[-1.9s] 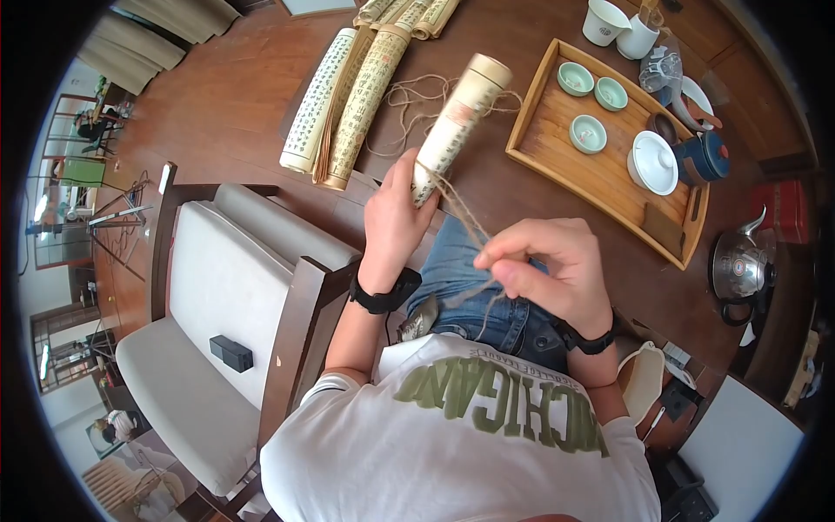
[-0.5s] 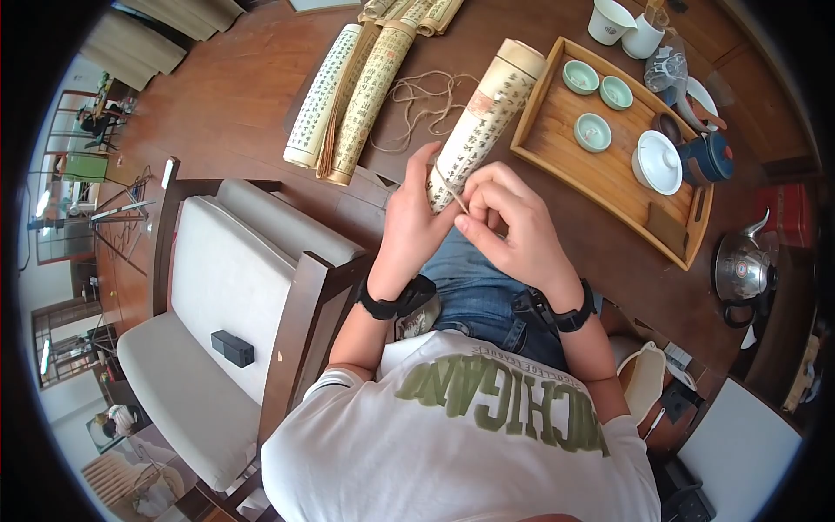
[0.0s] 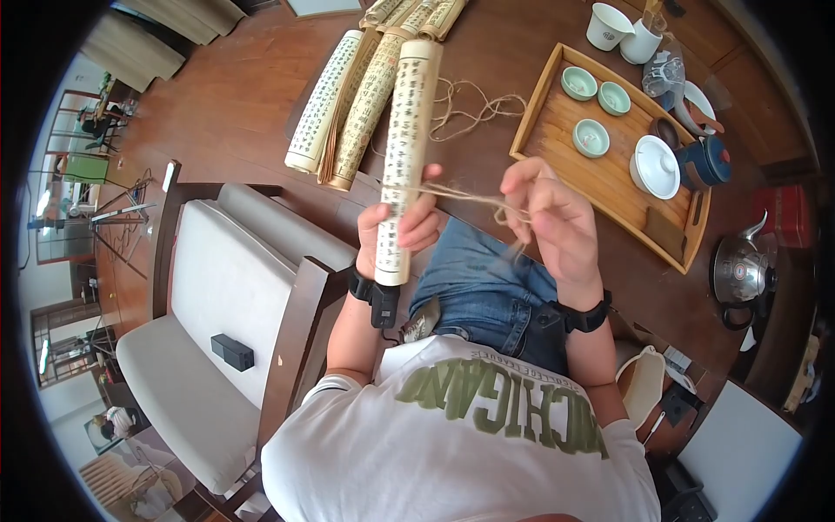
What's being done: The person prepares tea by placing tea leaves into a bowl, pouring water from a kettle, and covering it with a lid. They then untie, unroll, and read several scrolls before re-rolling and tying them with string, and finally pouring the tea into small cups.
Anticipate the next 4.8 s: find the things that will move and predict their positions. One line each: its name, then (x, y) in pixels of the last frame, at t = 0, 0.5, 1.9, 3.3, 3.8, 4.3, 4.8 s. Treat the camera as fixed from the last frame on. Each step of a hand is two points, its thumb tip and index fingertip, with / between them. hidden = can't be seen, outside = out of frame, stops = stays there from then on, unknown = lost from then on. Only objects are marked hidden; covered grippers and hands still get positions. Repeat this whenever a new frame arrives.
cream calligraphy scroll with red seal: (406, 157) (364, 160) (388, 106) (362, 109) (391, 108) (402, 81) (409, 71)
yellowed calligraphy scroll: (367, 108) (367, 108) (367, 108) (367, 108) (416, 98) (372, 94) (372, 94)
length of jute twine: (472, 198) (481, 147) (434, 115) hidden hidden hidden hidden
loose bunch of jute twine: (463, 111) (463, 111) (463, 111) (463, 111) (454, 175) (466, 180) (500, 122)
left hand: (378, 205)/(437, 162) (389, 192)/(376, 156) (406, 141)/(386, 104) (382, 137)/(355, 109) (410, 133)/(396, 115) (422, 97)/(412, 91) (428, 97)/(408, 79)
right hand: (540, 215)/(537, 231) (672, 150)/(650, 171) (445, 120)/(434, 109) (426, 104)/(420, 102) (423, 172)/(432, 143) (449, 171)/(447, 167) (518, 113)/(501, 98)

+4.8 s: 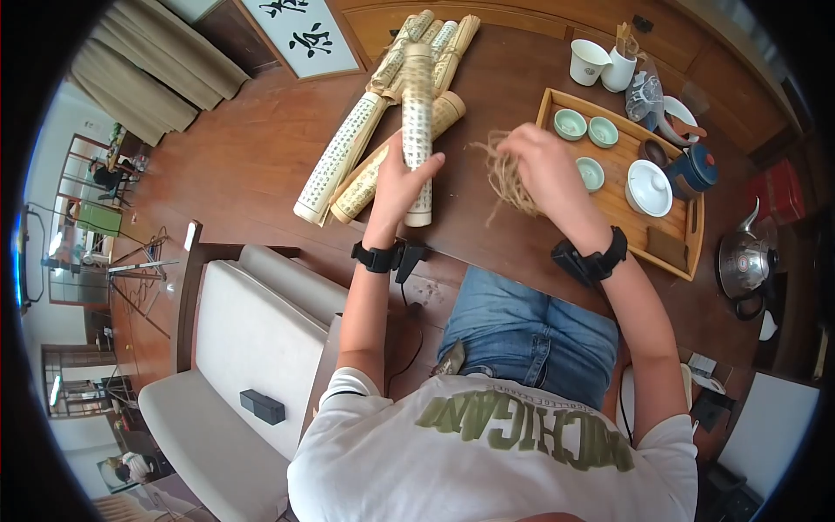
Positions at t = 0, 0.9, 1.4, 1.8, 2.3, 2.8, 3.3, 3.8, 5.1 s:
cream calligraphy scroll with red seal: (417, 133) (430, 160) (416, 153) (413, 171) stops
yellowed calligraphy scroll: (389, 159) (405, 154) (381, 153) (375, 176) stops
slim ivory calligraphy scroll: (398, 52) (398, 52) (398, 52) (412, 40) (405, 40) (453, 82) (514, 194) (474, 231) (458, 234)
length of jute twine: hidden hidden hidden hidden hidden (460, 79) (518, 207) (478, 246) (479, 237)
loose bunch of jute twine: (506, 176) (493, 177) (490, 167) (496, 181) stops
left hand: (439, 158)/(419, 142) (420, 193)/(391, 144) (416, 179)/(385, 140) (404, 73)/(386, 59) (400, 61)/(379, 56) (476, 161)/(449, 130) (521, 285)/(482, 220) (495, 256)/(484, 224) (478, 252)/(470, 228)
right hand: (520, 164)/(503, 153) (499, 209)/(490, 201) (499, 213)/(481, 196) (546, 273)/(538, 263) (561, 272)/(557, 265) (543, 266)/(546, 238) (512, 244)/(520, 205) (509, 259)/(518, 228) (529, 197)/(521, 182)

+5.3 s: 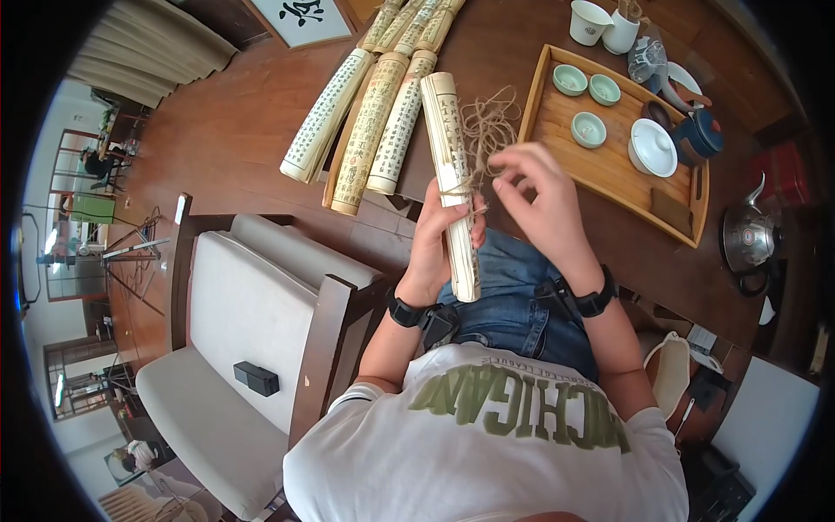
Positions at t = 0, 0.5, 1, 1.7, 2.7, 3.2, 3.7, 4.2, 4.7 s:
slim ivory calligraphy scroll: (451, 184) (465, 190) (466, 187) (430, 188) (460, 176) (451, 172) (420, 176) (404, 175) (394, 177)
length of jute twine: (467, 187) (472, 200) (493, 194) (476, 187) (463, 183) (463, 193) (460, 177) (446, 190) (490, 164)
left hand: (463, 204)/(463, 176) (462, 209)/(474, 180) (468, 232)/(468, 185) (450, 239)/(457, 193) (471, 220)/(483, 187) (476, 213)/(465, 181) (427, 188)/(441, 180) (419, 216)/(422, 173) (430, 202)/(406, 161)
right hand: (500, 181)/(496, 157) (488, 203)/(492, 196) (520, 163)/(527, 183) (529, 147)/(530, 161) (485, 187)/(488, 174) (480, 198)/(486, 203) (517, 185)/(501, 190) (502, 196)/(527, 211) (608, 144)/(605, 179)

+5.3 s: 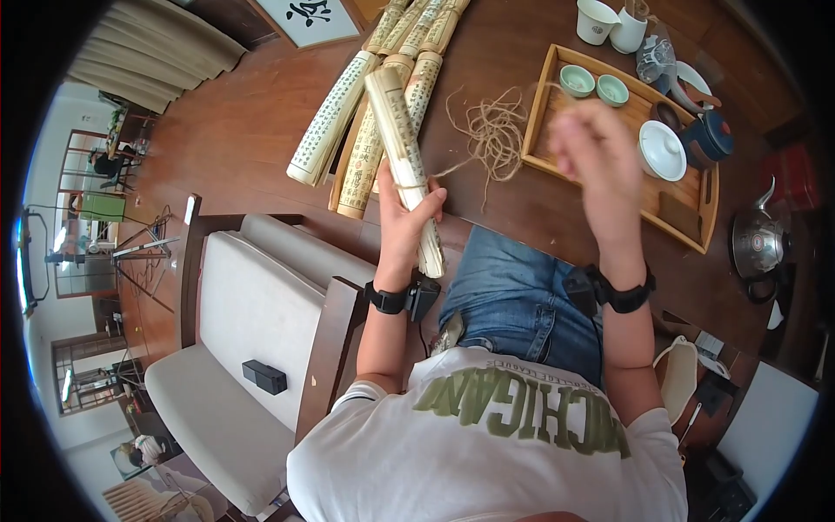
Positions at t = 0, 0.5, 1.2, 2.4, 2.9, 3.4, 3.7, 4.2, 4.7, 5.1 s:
slim ivory calligraphy scroll: (407, 172) (416, 152) (387, 177) (496, 202) (499, 199) (478, 187) (393, 121) (424, 101) (442, 113) (435, 124)
length of jute twine: (459, 166) (464, 146) hidden hidden hidden hidden hidden hidden hidden hidden
left hand: (442, 192)/(411, 155) (451, 179)/(426, 141) (420, 185)/(396, 154) (502, 219)/(513, 179) (515, 233)/(505, 175) (489, 197)/(480, 156) (421, 145)/(389, 94) (428, 134)/(413, 85) (462, 159)/(456, 111) (564, 208)/(565, 165)
right hand: (563, 128)/(550, 122) (500, 140)/(487, 135) (533, 152)/(510, 129) (500, 188)/(517, 152) (501, 197)/(518, 150) (498, 211)/(510, 158) (529, 206)/(531, 173) (559, 211)/(559, 194) (567, 223)/(566, 213) (598, 233)/(593, 234)

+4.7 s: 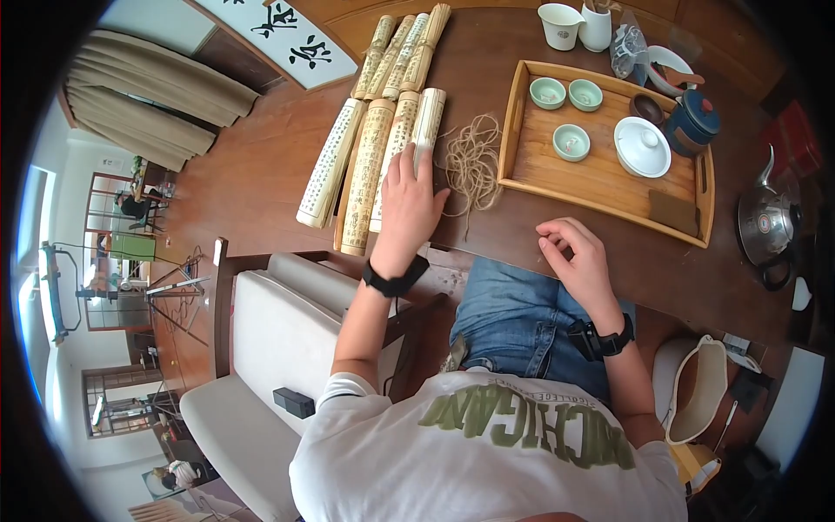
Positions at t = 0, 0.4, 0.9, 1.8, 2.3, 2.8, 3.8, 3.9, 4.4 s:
white calligraphy scroll of several sheets: (330, 162) (330, 162) (332, 159) (266, 162) (556, 185) (536, 201) (496, 291) (512, 295) (521, 264)
left hand: (443, 192)/(428, 148) (538, 227)/(527, 185) (336, 200)/(305, 188) (300, 207)/(279, 198) (533, 260)/(512, 219) (515, 249)/(506, 215) (449, 267)/(424, 201) (473, 299)/(467, 232) (481, 272)/(487, 253)
right hand: (545, 241)/(544, 231) (582, 246)/(574, 247) (582, 242)/(575, 246) (579, 244)/(572, 245) (539, 264)/(563, 197) (567, 250)/(561, 220) (548, 291)/(544, 284) (544, 300)/(536, 289) (544, 256)/(523, 224)

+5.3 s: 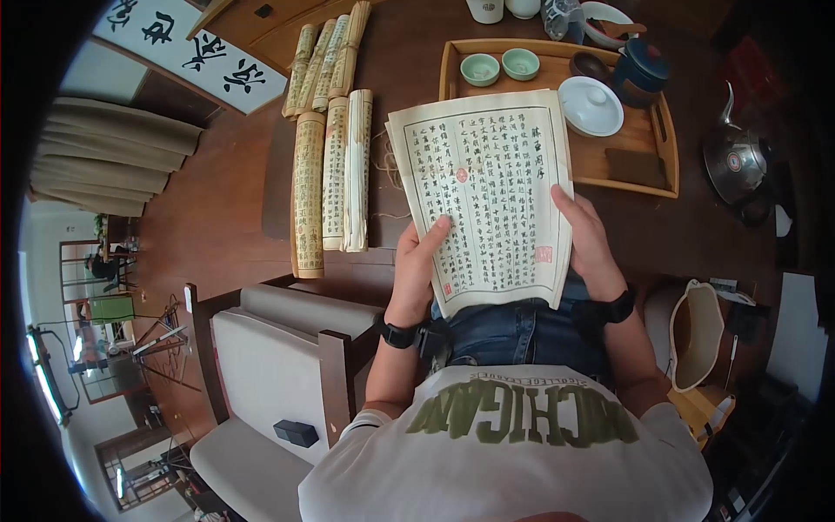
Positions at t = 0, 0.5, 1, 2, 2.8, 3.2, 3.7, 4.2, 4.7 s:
white calligraphy scroll of several sheets: (487, 198) (486, 201) (485, 200) (512, 222) (514, 218) (266, 173) (278, 188) (272, 188) (270, 191)
left hand: (443, 220)/(453, 210) (446, 219)/(459, 210) (440, 218)/(453, 209) (488, 240)/(490, 206) (520, 288)/(486, 219) (312, 223)/(264, 195) (287, 220)/(268, 207) (289, 215)/(267, 204) (311, 210)/(288, 199)
right hand: (554, 187)/(528, 186) (538, 201)/(521, 190) (544, 198)/(522, 188) (504, 241)/(515, 192) (534, 200)/(540, 164) (512, 221)/(506, 192) (504, 228)/(499, 218) (501, 230)/(496, 222) (501, 230)/(495, 225)

